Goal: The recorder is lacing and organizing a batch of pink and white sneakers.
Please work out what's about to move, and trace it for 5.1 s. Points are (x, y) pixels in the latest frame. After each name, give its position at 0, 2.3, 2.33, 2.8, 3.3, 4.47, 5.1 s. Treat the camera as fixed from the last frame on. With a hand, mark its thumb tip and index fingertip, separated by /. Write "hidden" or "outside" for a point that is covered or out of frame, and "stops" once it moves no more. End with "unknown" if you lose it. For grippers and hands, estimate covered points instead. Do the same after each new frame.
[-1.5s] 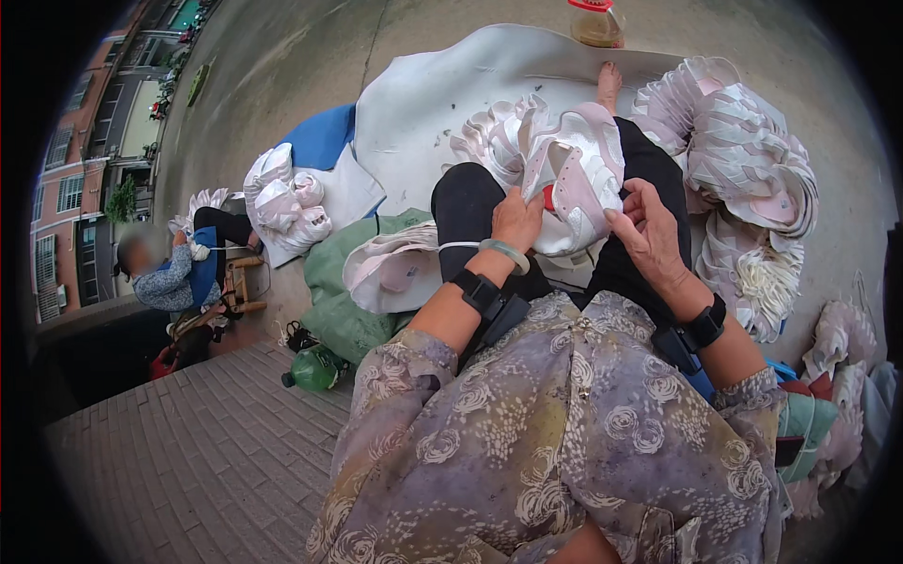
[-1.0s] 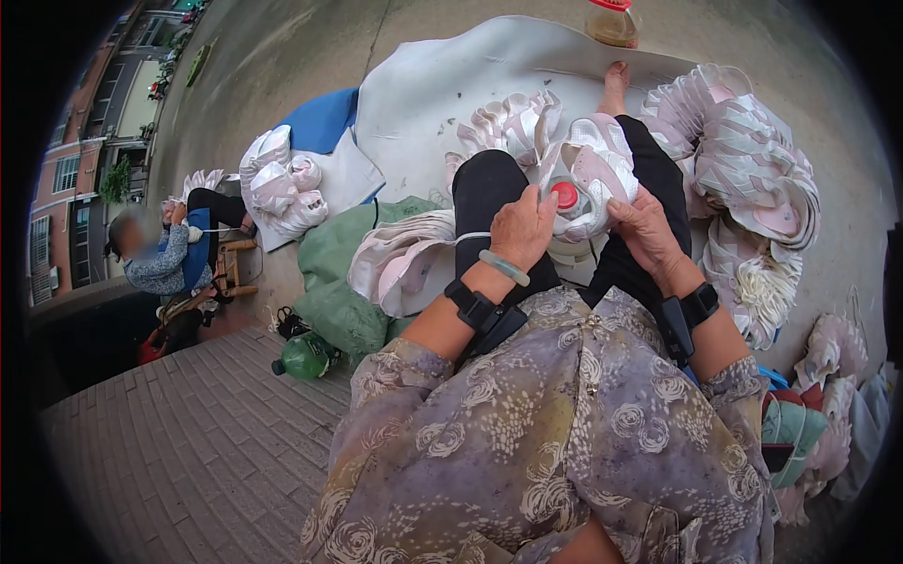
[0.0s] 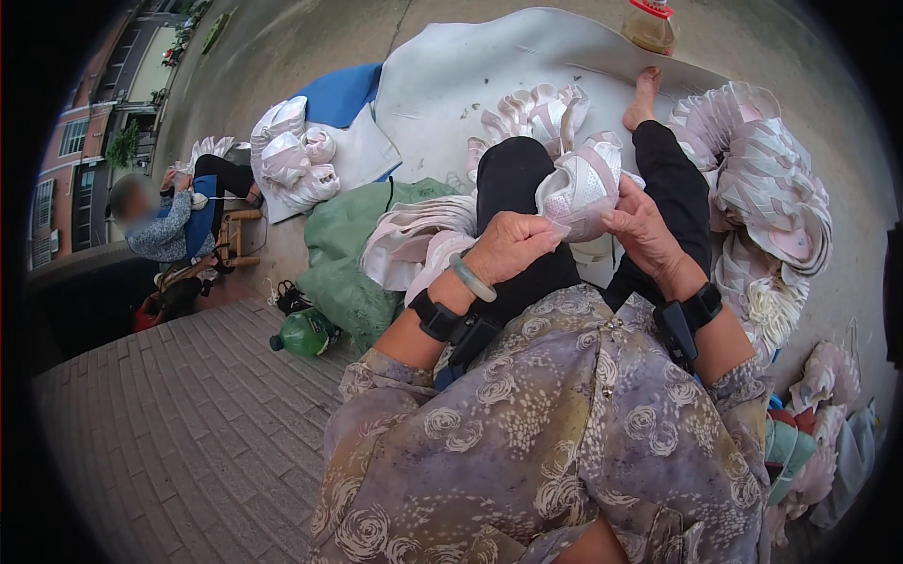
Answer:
pink and white sneaker upper: (581, 190) (619, 198) (621, 198) (590, 209) (586, 220) (588, 210) (600, 201)
strung stack of pink and white sneaker uppers: (416, 247) (413, 229) (413, 230) (405, 216) (404, 207) (470, 144) (470, 144)
left hand: (560, 240)/(558, 248) (595, 242)/(574, 250) (597, 238)/(575, 246) (564, 229)/(550, 234) (556, 243)/(543, 243) (550, 231)/(533, 231) (582, 225)/(562, 226)
right hand: (607, 210)/(594, 171) (676, 186)/(655, 175) (676, 185)/(655, 173) (641, 206)/(649, 195) (582, 176)/(584, 157) (596, 110)/(596, 124) (618, 237)/(629, 199)

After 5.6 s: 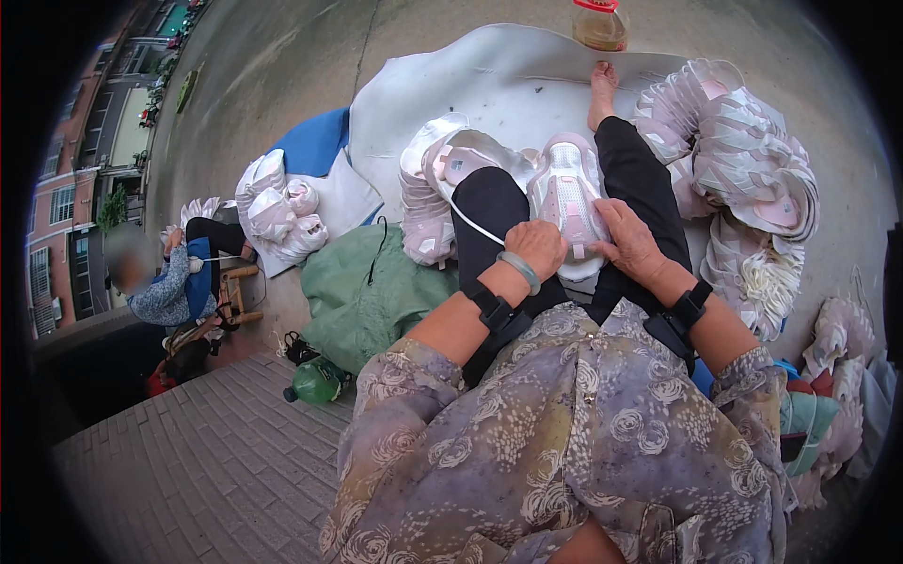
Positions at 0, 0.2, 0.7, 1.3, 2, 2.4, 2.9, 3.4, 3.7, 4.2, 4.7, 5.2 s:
white shoelace: hidden hidden hidden hidden (652, 234) (646, 237) (621, 227) (622, 204) (579, 201) (579, 190) stops
left hand: (561, 240)/(545, 246) (565, 248)/(549, 252) (552, 255)/(540, 249) (540, 253)/(539, 243) (648, 259)/(646, 240) (598, 248)/(593, 249) (591, 251)/(592, 262) (581, 224)/(578, 223) (578, 214)/(571, 211) (570, 199)/(558, 183) stops
right hand: (600, 247)/(599, 205) (604, 246)/(602, 206) (705, 237)/(706, 235) (739, 272)/(742, 277) (684, 225)/(691, 230) (752, 224)/(754, 211) (660, 201)/(664, 208) (667, 183)/(666, 174) (590, 205)/(584, 197) (597, 192)/(597, 187) stops

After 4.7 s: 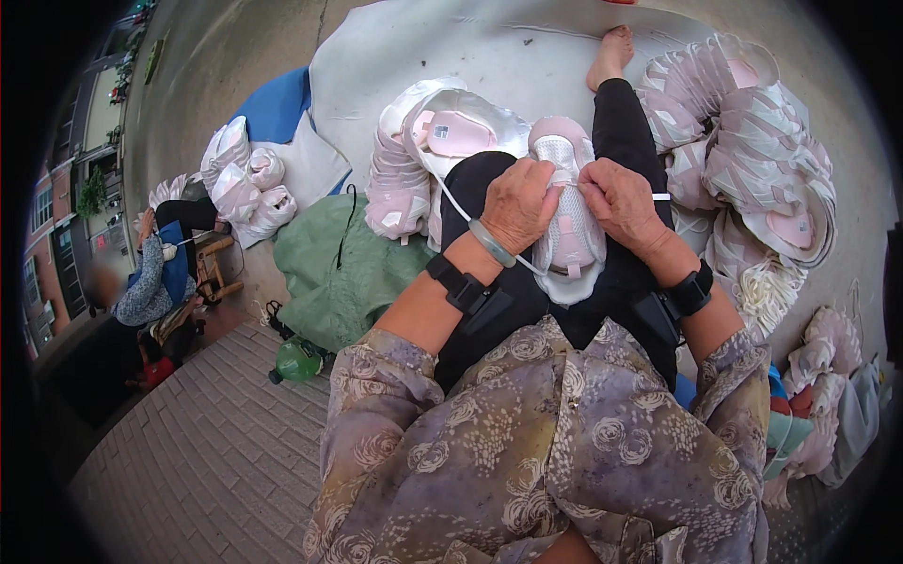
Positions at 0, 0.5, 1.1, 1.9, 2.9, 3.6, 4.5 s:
white shoelace: (567, 183) (566, 185) (564, 191) (569, 191) (571, 189) (551, 189) (588, 248)
left hand: (558, 189)/(552, 171) (555, 190)/(548, 171) (555, 200)/(551, 177) (553, 204)/(552, 185) (563, 192)/(554, 185) (438, 208)/(433, 176) (177, 181)/(176, 170)
right hand: (585, 187)/(588, 182) (585, 183)/(588, 180) (581, 186)/(584, 188) (587, 201)/(589, 197) (588, 203)/(588, 199) (623, 196)/(626, 185) (855, 318)/(866, 306)

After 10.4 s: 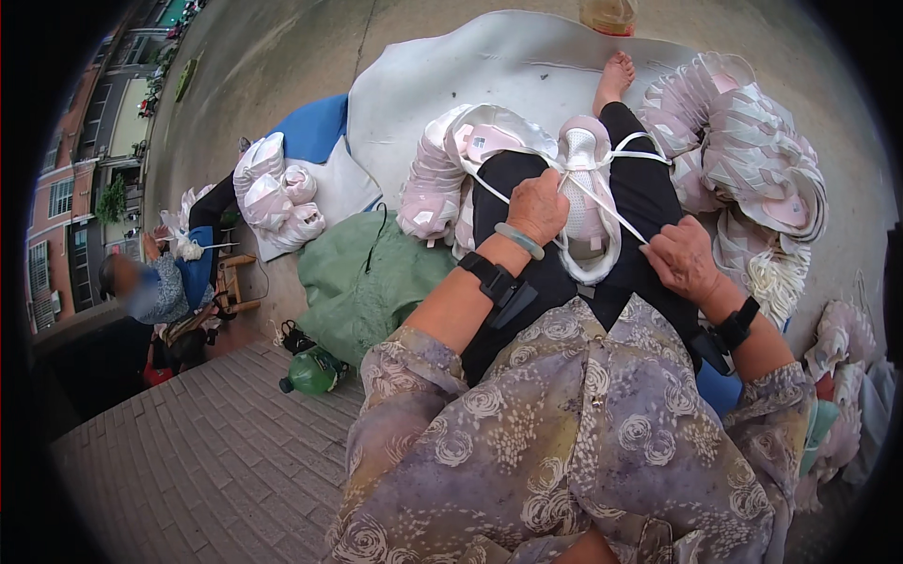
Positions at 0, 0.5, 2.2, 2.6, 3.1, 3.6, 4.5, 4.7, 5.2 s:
white shoelace: (583, 171) (587, 168) (579, 171) (583, 170) (589, 168) (587, 166) (592, 173) (596, 175) (609, 168)
left hand: (560, 194)/(555, 185) (557, 164)/(544, 169) (492, 141)/(498, 133) (512, 146)/(520, 140) (559, 165)/(558, 163) (557, 174)/(535, 141) (592, 188)/(570, 128) (590, 182)/(568, 130) (597, 183)/(594, 177)
right hand: (652, 252)/(664, 256) (720, 281)/(726, 261) (647, 226)/(652, 237) (676, 238)/(684, 238) (749, 365)/(757, 354) (648, 226)/(660, 198) (609, 212)/(615, 171) (611, 206)/(613, 168) (615, 201)/(605, 180)

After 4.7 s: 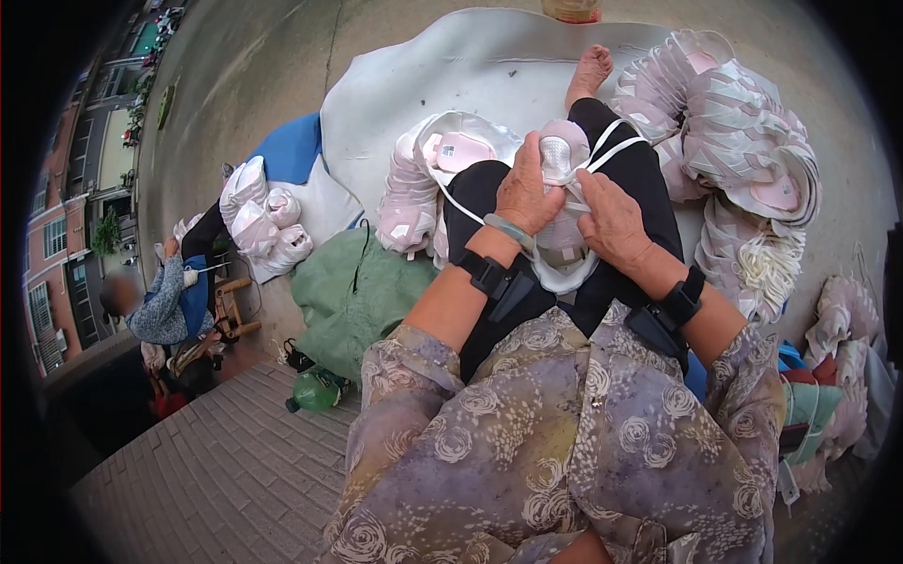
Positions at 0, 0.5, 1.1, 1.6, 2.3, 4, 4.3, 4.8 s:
white shoelace: (567, 180) (582, 171) (540, 194) (533, 196) (452, 240) (529, 280) (540, 179) (560, 188)
left hand: (562, 188)/(535, 135) (568, 189)/(565, 183) (397, 287)/(390, 288) (328, 288)/(335, 291) (258, 362)/(276, 375) (354, 246)/(335, 197) (509, 190)/(503, 144) (554, 210)/(547, 174)
right hand: (585, 212)/(584, 172) (590, 204)/(578, 183) (583, 210)/(593, 162) (590, 180)/(584, 158) (578, 180)/(580, 171) unknown

